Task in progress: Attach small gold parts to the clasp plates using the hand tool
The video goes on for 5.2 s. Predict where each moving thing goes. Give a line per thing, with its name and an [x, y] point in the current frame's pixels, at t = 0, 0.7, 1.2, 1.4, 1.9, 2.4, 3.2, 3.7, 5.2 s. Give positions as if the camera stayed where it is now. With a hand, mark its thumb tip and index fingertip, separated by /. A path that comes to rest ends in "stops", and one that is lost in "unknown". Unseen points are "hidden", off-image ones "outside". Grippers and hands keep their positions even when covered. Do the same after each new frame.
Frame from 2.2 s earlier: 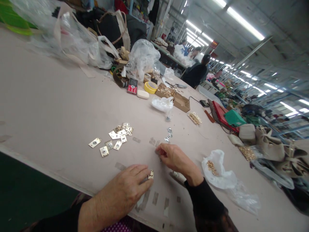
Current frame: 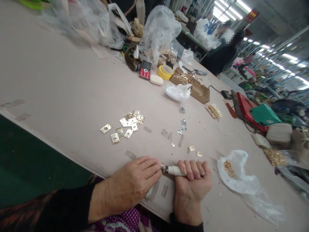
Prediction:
white-handled hand tool: [186, 171] [187, 172] [182, 175] [219, 191] [205, 190] [188, 177] [184, 171] hidden [188, 172]
gold clasp plate: [161, 166] [161, 167] [160, 166] [160, 167] [163, 173] [161, 171] [159, 169] [159, 169] hidden
left hand: [156, 183]/[164, 174] [154, 181]/[164, 174] [154, 182]/[161, 176] [153, 180]/[153, 183] [159, 173]/[159, 175] [154, 191]/[162, 179] [157, 190]/[162, 177] [152, 187]/[153, 189] [146, 163]/[156, 162]
right hand: [204, 159]/[202, 176] [206, 160]/[202, 178] [181, 162]/[184, 184] [202, 167]/[202, 192] [215, 176]/[212, 199] [206, 166]/[202, 180] [198, 159]/[199, 174] unknown

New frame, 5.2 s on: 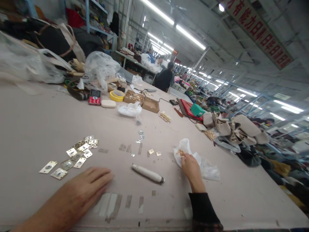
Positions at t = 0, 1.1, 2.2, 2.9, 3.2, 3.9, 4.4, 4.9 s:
gold clasp plate: [151, 151] hidden hidden [128, 162] [130, 164] [131, 169] [132, 173] [127, 178]
small gold twist piece: hidden hidden hidden [173, 158] [136, 168] [128, 169] hidden hidden
left hand: [99, 183]/[111, 178] [127, 179]/[134, 180] unknown
right hand: [183, 157]/[180, 156] [153, 155]/[148, 156] [180, 153]/[177, 154] [173, 155]/[171, 156] [137, 170]/[135, 171] [130, 171]/[126, 171] [129, 176]/[130, 173] [139, 157]/[136, 151]

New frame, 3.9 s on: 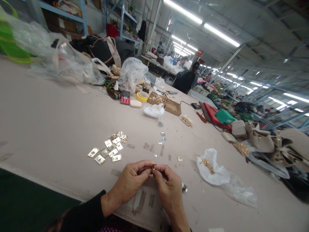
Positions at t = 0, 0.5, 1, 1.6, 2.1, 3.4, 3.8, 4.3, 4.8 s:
white-handled hand tool: [170, 178] [170, 178] [170, 178] [170, 178] [170, 178] [170, 178] [170, 178] [171, 169] [171, 176]
gold clasp plate: [153, 168] [154, 173] [149, 175] [143, 178] [141, 181] [141, 183] [142, 182] [144, 179] [143, 179]
left hand: [151, 170]/[156, 166] [151, 179]/[158, 175] [140, 179]/[145, 183] [134, 188]/[147, 184] [136, 194]/[145, 185] [137, 198]/[143, 188] [137, 198]/[143, 188] [138, 194]/[145, 185] [138, 194]/[146, 186]
right hand: [156, 170]/[152, 170] [154, 175]/[156, 172] [163, 158]/[159, 152] [159, 153]/[153, 150] [156, 159]/[154, 154] [147, 183]/[142, 184] [145, 183]/[140, 185] [167, 169]/[165, 163] [187, 166]/[185, 166]

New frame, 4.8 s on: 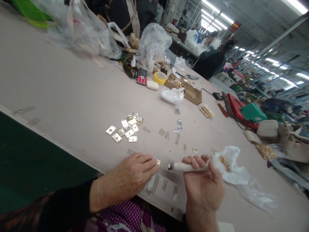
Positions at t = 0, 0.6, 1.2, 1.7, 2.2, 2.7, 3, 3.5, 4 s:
white-handled hand tool: [191, 167] [179, 167] [182, 168] [182, 172] [176, 171] [196, 184] [183, 171] [179, 168] [174, 175]
left hand: [153, 177]/[161, 170] [152, 179]/[160, 168] [152, 180]/[160, 170] [153, 182]/[160, 170] [150, 173]/[149, 177] [156, 173]/[154, 171] [152, 184]/[157, 178] [154, 180]/[159, 171] [149, 178]/[152, 177]
right hand: [213, 162]/[208, 161] [198, 154]/[193, 163] [199, 155]/[193, 167] [175, 157]/[171, 172] [175, 154]/[177, 173] [204, 171]/[200, 189] [200, 160]/[197, 173] [192, 152]/[190, 163] [164, 156]/[166, 172]

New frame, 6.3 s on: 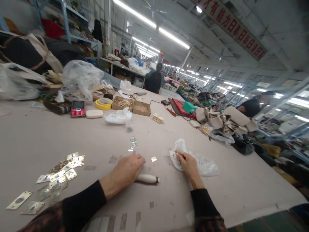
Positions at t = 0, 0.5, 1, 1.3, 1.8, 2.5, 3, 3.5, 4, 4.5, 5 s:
gold clasp plate: [154, 159] [153, 166] [152, 177] [129, 194] [122, 200] [111, 201] [102, 201] [103, 203] [104, 204] [102, 207] [103, 207]
small gold twist piece: hidden hidden [160, 186] [131, 195] [123, 201] hidden hidden hidden hidden hidden hidden
right hand: [179, 155]/[177, 155] [180, 168]/[175, 162] [157, 188]/[154, 187] [133, 197]/[129, 195] [126, 201]/[123, 200] [143, 164]/[141, 161] [133, 152]/[127, 150] [125, 164]/[121, 163] [110, 197]/[105, 201] [112, 198]/[105, 204] [128, 183]/[125, 177]

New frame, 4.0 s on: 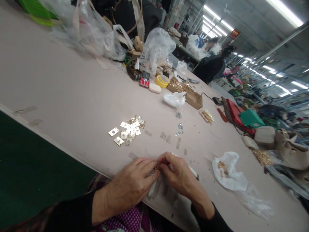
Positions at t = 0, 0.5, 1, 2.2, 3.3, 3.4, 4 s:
white-handled hand tool: [185, 166] [185, 166] [184, 165] [179, 171] hidden hidden [193, 180]
left hand: [151, 180]/[161, 172] [152, 180]/[162, 171] [151, 180]/[160, 174] [154, 184]/[161, 173] [154, 183]/[159, 173] [154, 182]/[158, 175] [157, 169]/[155, 171]
right hand: [162, 164]/[158, 165] [162, 166]/[157, 167] [176, 163]/[173, 156] [196, 156]/[192, 158] unknown

